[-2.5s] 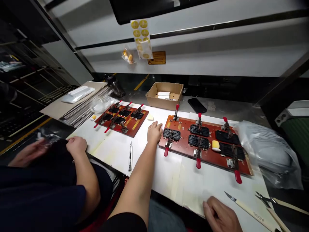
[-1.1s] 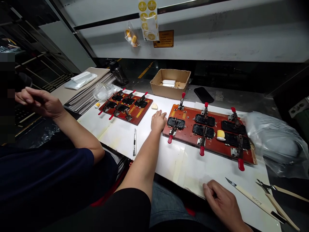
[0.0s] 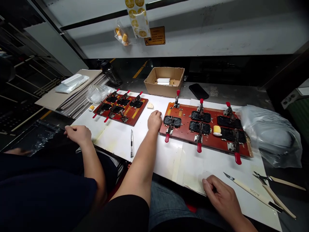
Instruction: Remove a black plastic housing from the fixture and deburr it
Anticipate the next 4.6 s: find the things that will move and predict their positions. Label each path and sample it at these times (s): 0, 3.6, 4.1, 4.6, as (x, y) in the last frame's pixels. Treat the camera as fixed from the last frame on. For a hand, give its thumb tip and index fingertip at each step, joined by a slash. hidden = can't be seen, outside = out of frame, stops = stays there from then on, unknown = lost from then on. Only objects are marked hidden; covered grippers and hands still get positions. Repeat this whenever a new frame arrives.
black plastic housing: hidden (261, 214) (156, 123) (177, 109)
left hand: (163, 116)/(162, 114) (246, 230)/(227, 183) (160, 122)/(156, 119) (157, 105)/(154, 107)
right hand: (205, 183)/(211, 192) outside/(263, 205) (207, 183)/(203, 182) (208, 180)/(205, 181)

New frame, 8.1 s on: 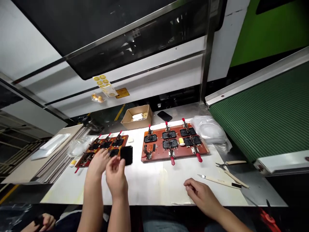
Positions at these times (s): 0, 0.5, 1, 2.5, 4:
black plastic housing: (127, 155) (180, 221) (179, 214) (182, 197) hidden
cream-handled deburring knife: (220, 181) (220, 181) (220, 181) (212, 198) (209, 179)
right hand: (187, 185)/(184, 186) (177, 201)/(174, 192) (223, 171)/(216, 160) (227, 200)/(224, 204) (204, 182)/(203, 177)

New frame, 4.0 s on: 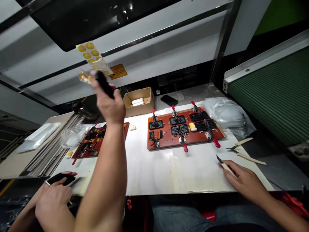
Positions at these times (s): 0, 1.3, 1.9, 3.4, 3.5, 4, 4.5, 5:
black plastic housing: hidden (228, 196) (221, 201) (198, 205) (200, 203) (220, 203) (244, 213) (195, 182)
cream-handled deburring knife: (227, 168) (239, 209) (231, 216) (226, 209) (225, 207) (232, 216) (228, 176) (249, 169)
right hand: (226, 172)/(222, 166) (256, 210)/(239, 198) (245, 217)/(229, 205) (208, 210)/(209, 207) (215, 212)/(207, 202) (248, 217)/(232, 204) (244, 179)/(233, 171) (221, 166)/(218, 165)

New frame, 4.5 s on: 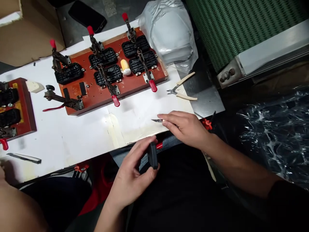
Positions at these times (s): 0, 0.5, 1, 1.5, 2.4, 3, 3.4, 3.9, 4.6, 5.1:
black plastic housing: (153, 156) (116, 142) (93, 161) (107, 134) (135, 125) (138, 126) (139, 126) (136, 127) (138, 124) (135, 125)
cream-handled deburring knife: (162, 121) (177, 109) stops
yellow and white sponge roll: (126, 67) (126, 67) (126, 67) (121, 71) (137, 118) (136, 114) (141, 123) (136, 127) (141, 121) (142, 124)
left hand: (156, 163)/(155, 138) (127, 145)/(115, 127) (103, 159)/(79, 146) (114, 142)/(96, 124) (144, 134)/(132, 115) (146, 133)/(134, 114) (146, 134)/(133, 114) (145, 133)/(134, 114) (146, 134)/(134, 114) (143, 134)/(132, 115)
right hand: (165, 124)/(158, 118) (135, 119)/(137, 117) (100, 117)/(101, 110) (113, 85)/(109, 73) (135, 120)/(135, 117) (135, 117)/(136, 116) (137, 119)/(137, 118) (145, 126)/(139, 129) (144, 120)/(141, 121) (141, 124)/(134, 124)

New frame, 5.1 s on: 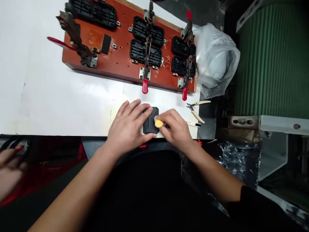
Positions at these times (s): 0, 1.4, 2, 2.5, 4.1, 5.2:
black plastic housing: (151, 121) (165, 160) (118, 162) (96, 190) hidden (142, 164)
yellow and white sponge roll: (158, 122) (168, 60) stops
orange air blow gun: hidden hidden (176, 159) (145, 166) (194, 142) (209, 159)
left hand: (153, 133)/(154, 110) (171, 176)/(168, 130) (124, 171)/(110, 147) (105, 196)/(90, 172) unknown

